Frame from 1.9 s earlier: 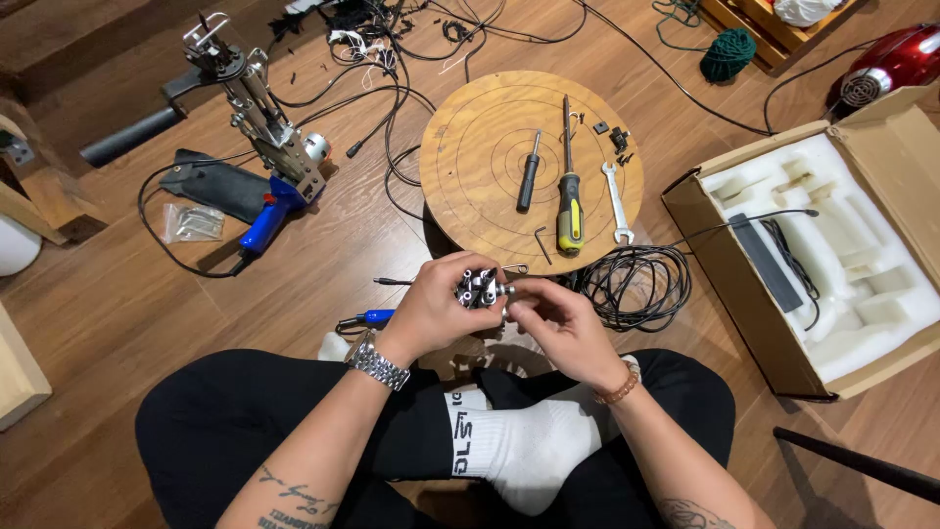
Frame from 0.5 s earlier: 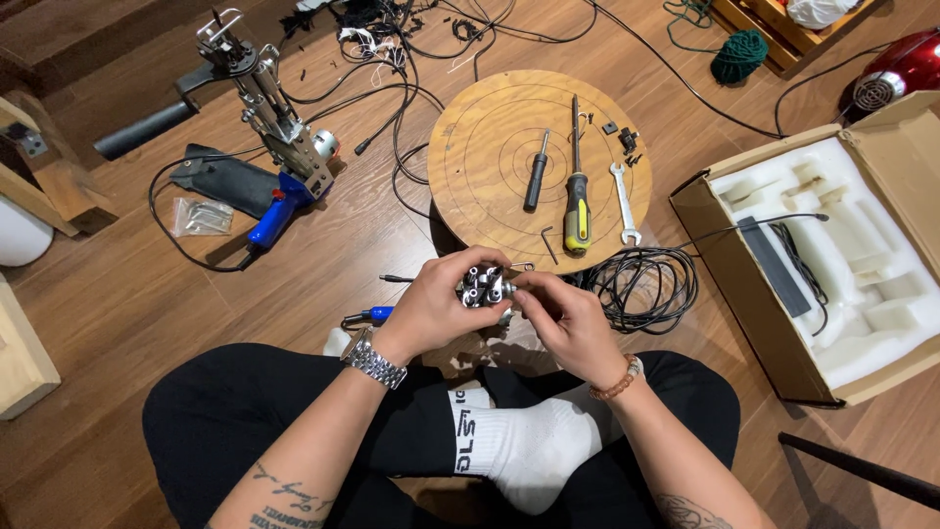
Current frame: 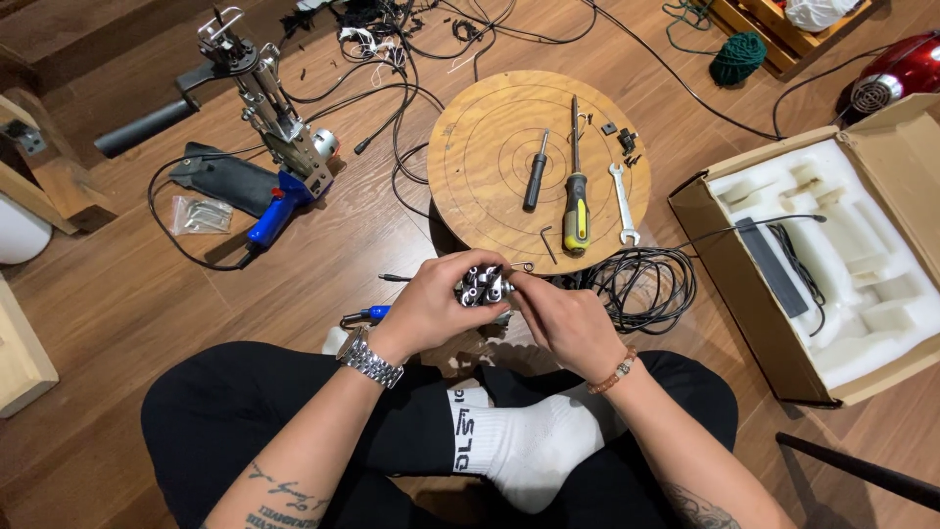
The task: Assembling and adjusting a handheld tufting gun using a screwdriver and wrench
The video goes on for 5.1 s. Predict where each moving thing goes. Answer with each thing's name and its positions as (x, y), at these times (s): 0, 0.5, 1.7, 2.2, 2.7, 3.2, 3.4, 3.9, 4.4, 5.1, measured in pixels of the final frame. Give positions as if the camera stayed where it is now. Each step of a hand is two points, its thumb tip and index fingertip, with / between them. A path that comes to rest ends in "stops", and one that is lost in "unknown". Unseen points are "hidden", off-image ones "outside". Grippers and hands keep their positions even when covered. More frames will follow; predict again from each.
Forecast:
metal tufting gun with blue grip: (482, 289) (482, 293) (439, 285) (416, 306) (406, 303) (407, 304) (407, 310) (392, 303) (377, 289) (370, 297)
silver open-end wrench: (623, 203) (623, 203) (623, 203) (623, 203) (623, 203) (623, 203) (623, 203) (617, 198) (626, 205) (533, 208)
left hand: (503, 306)/(506, 264) (505, 319)/(509, 258) (454, 324)/(446, 297) (414, 341)/(427, 316) (397, 335)/(410, 320) (398, 334)/(410, 321) (397, 345)/(409, 332) (414, 335)/(411, 322) (400, 313)/(393, 312) (398, 325)/(372, 327)
right hand: (519, 294)/(505, 279) (520, 293)/(506, 290) (481, 363)/(497, 333) (445, 249)/(442, 204) (423, 224)/(411, 210) (427, 223)/(413, 211) (446, 216)/(444, 182) (603, 213)/(625, 210) (612, 218)/(627, 218) (484, 224)/(504, 231)

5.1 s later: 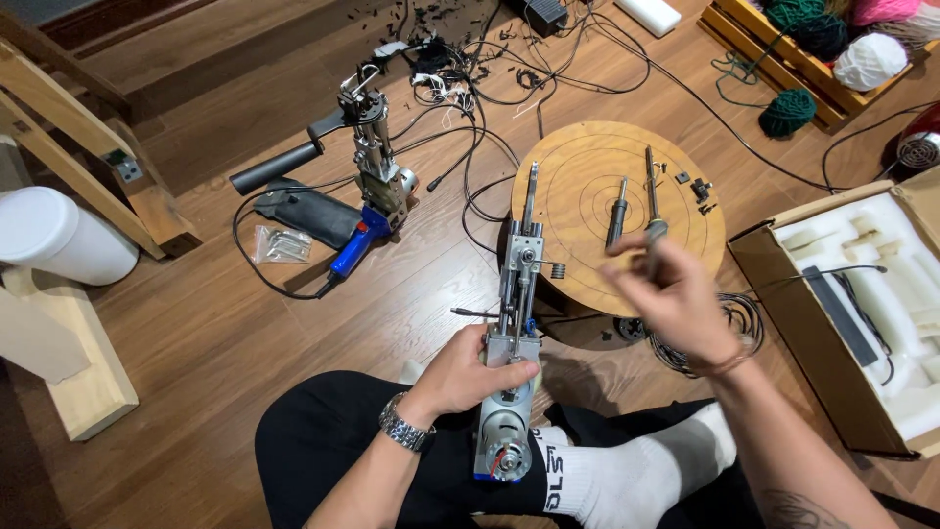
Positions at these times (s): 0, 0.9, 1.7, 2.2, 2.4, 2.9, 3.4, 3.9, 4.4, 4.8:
metal tufting gun with blue grip: (513, 341) (509, 340) (517, 347) (520, 350) (525, 350) (528, 352) (512, 347) (502, 338) (517, 346) (520, 346)
silver open-end wrench: (652, 259) (587, 268) (569, 237) (569, 205) (561, 207) (558, 214) (553, 200) (560, 223) (576, 209) (554, 203)
left hand: (546, 370)/(511, 370) (536, 372)/(509, 369) (537, 375)/(507, 376) (541, 380)/(522, 376) (544, 381)/(533, 378) (546, 388)/(524, 382) (536, 371)/(522, 373) (532, 355)/(507, 368) (539, 367)/(521, 372) (542, 369)/(528, 372)
right hand: (610, 273)/(634, 281) (555, 282)/(542, 249) (581, 228)/(576, 234) (575, 235)/(561, 224) (576, 232)/(572, 231) (572, 265)/(563, 236) (553, 247)/(547, 232) (544, 246)/(546, 231) (587, 236)/(579, 222) (564, 251)/(553, 231)

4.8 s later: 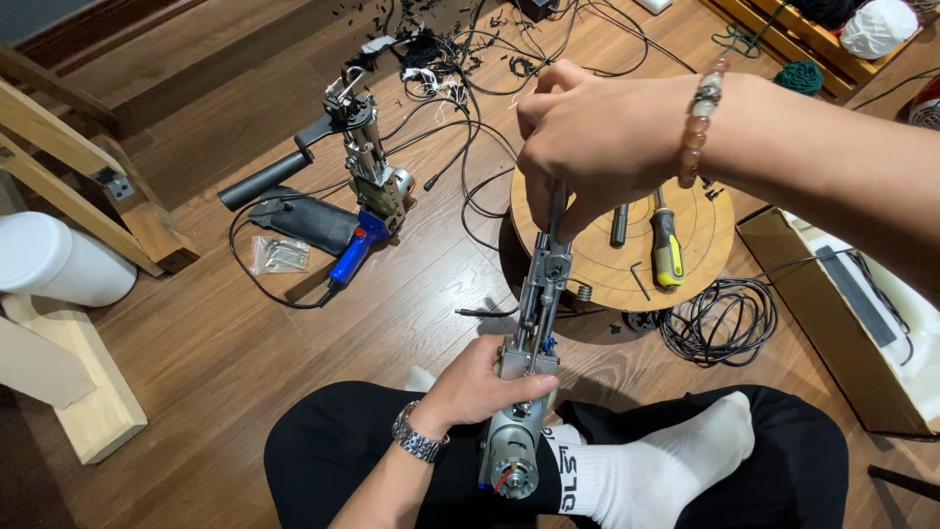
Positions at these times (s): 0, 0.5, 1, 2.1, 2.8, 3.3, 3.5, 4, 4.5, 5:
silver open-end wrench: (558, 206) (552, 207) (560, 214) (590, 237) (575, 212) (562, 217) (562, 220) (569, 220) (586, 227) (592, 225)
right hand: (571, 255)/(559, 235) (560, 257)/(546, 244) (561, 255)/(553, 240) (572, 257)/(571, 233) (587, 252)/(569, 238) (582, 265)/(560, 246) (586, 274)/(568, 249) (581, 271)/(584, 251) (593, 275)/(587, 249) (596, 272)/(595, 241)

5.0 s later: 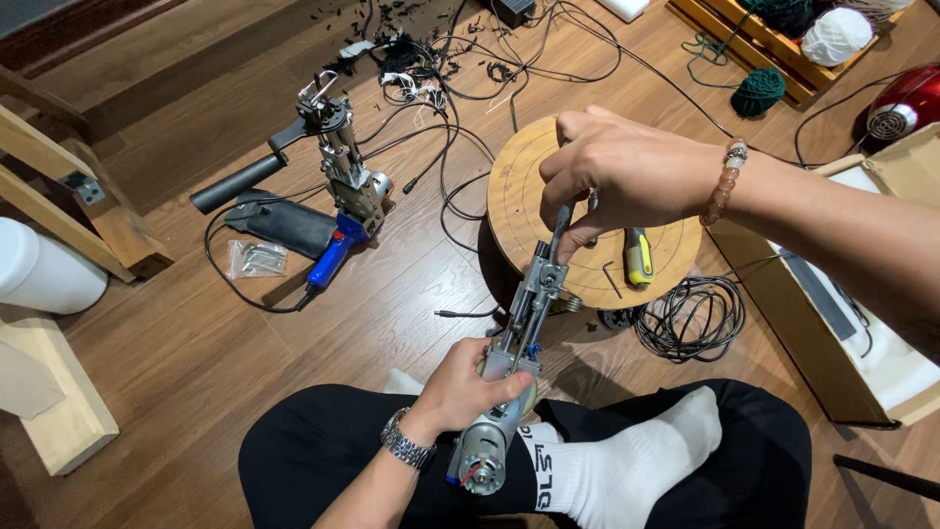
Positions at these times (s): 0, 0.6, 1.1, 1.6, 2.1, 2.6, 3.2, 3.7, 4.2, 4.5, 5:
metal tufting gun with blue grip: (513, 356) (510, 356) (513, 359) (508, 355) (468, 320) (486, 306) (534, 317) (541, 321) (540, 324) (545, 332) (557, 332)
silver open-end wrench: (561, 223) (566, 218) (560, 217) (579, 184) (706, 209) (674, 232) stops
black handle with ring mount: (614, 317) (614, 317) (614, 317) (614, 317) (614, 317) (614, 317) hidden hidden hidden hidden (638, 318)
left hand: (532, 373)/(505, 384) (533, 375)/(507, 381) (533, 377)/(510, 383) (533, 372)/(525, 376) (502, 346)/(493, 327) (540, 331)/(502, 314) (580, 343)/(537, 324) (579, 342)/(536, 312) (581, 348)/(535, 319) (601, 375)/(527, 310) (601, 377)/(570, 294)
right hand: (566, 269)/(564, 239) (568, 269)/(562, 237) (570, 261)/(555, 239) (589, 234)/(565, 218) (702, 215)/(705, 209) (674, 243)/(683, 230) (709, 255)/(722, 236) (701, 265)/(713, 245) (728, 273)/(740, 255) (743, 289)/(754, 274) (646, 333)/(646, 324)

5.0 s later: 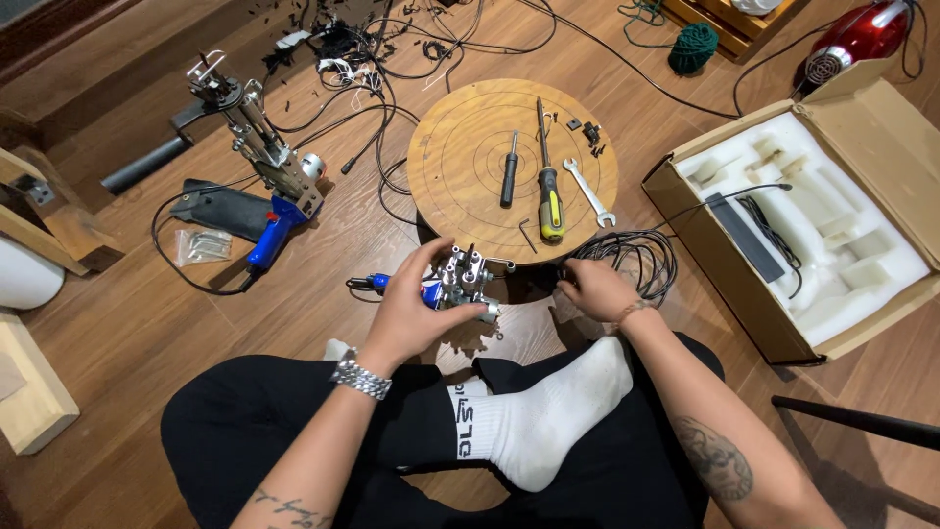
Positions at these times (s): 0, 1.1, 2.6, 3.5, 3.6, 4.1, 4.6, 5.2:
black handle with ring mount: (566, 275) (560, 284) (603, 277) (610, 259) (612, 265) (599, 312) (482, 381) (338, 357)
small black clamp block: (590, 132) (590, 132) (590, 132) (623, 102) (640, 114) (628, 239) (547, 361) (414, 382)
left hand: (480, 317)/(450, 242) (477, 307)/(438, 248) (573, 259)/(585, 238) (582, 226)/(595, 216) (586, 229)/(594, 222) (585, 290)/(596, 255) (532, 425)/(538, 344) (353, 420)/(319, 361)
right hand: (564, 286)/(567, 278) (567, 280)/(578, 279) (645, 190)/(651, 225) (632, 98)/(626, 96) (650, 107)/(638, 113) (643, 236)/(632, 229) (545, 363)/(560, 386) (413, 382)/(407, 399)

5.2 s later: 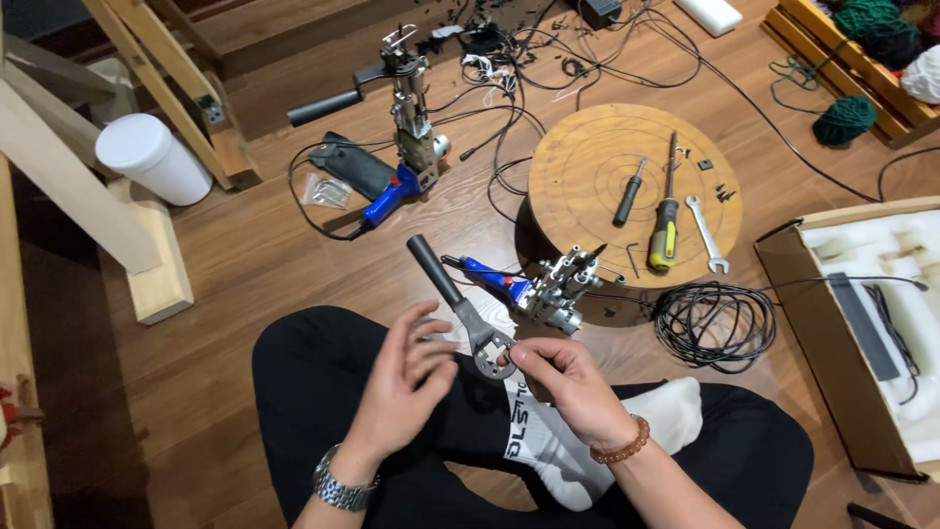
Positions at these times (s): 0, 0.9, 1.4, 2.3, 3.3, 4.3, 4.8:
black handle with ring mount: (461, 306) (456, 294) (466, 297) (480, 291) (490, 288) (517, 282) (519, 294)
small black clamp block: (508, 354) (505, 343) (518, 346) (511, 361) (533, 357) (571, 348) (604, 333)
left hand: (455, 367)/(436, 307) (465, 344)/(453, 278) (467, 348)/(466, 279) (492, 361)/(486, 284) (521, 356)/(496, 277) (557, 350)/(527, 275) (584, 338)/(532, 291)
right hand: (512, 352)/(500, 367) (512, 360)/(509, 322) (536, 356)/(526, 320) (528, 370)/(517, 356) (542, 381)/(538, 335) (561, 382)/(573, 328) (596, 361)/(602, 318)

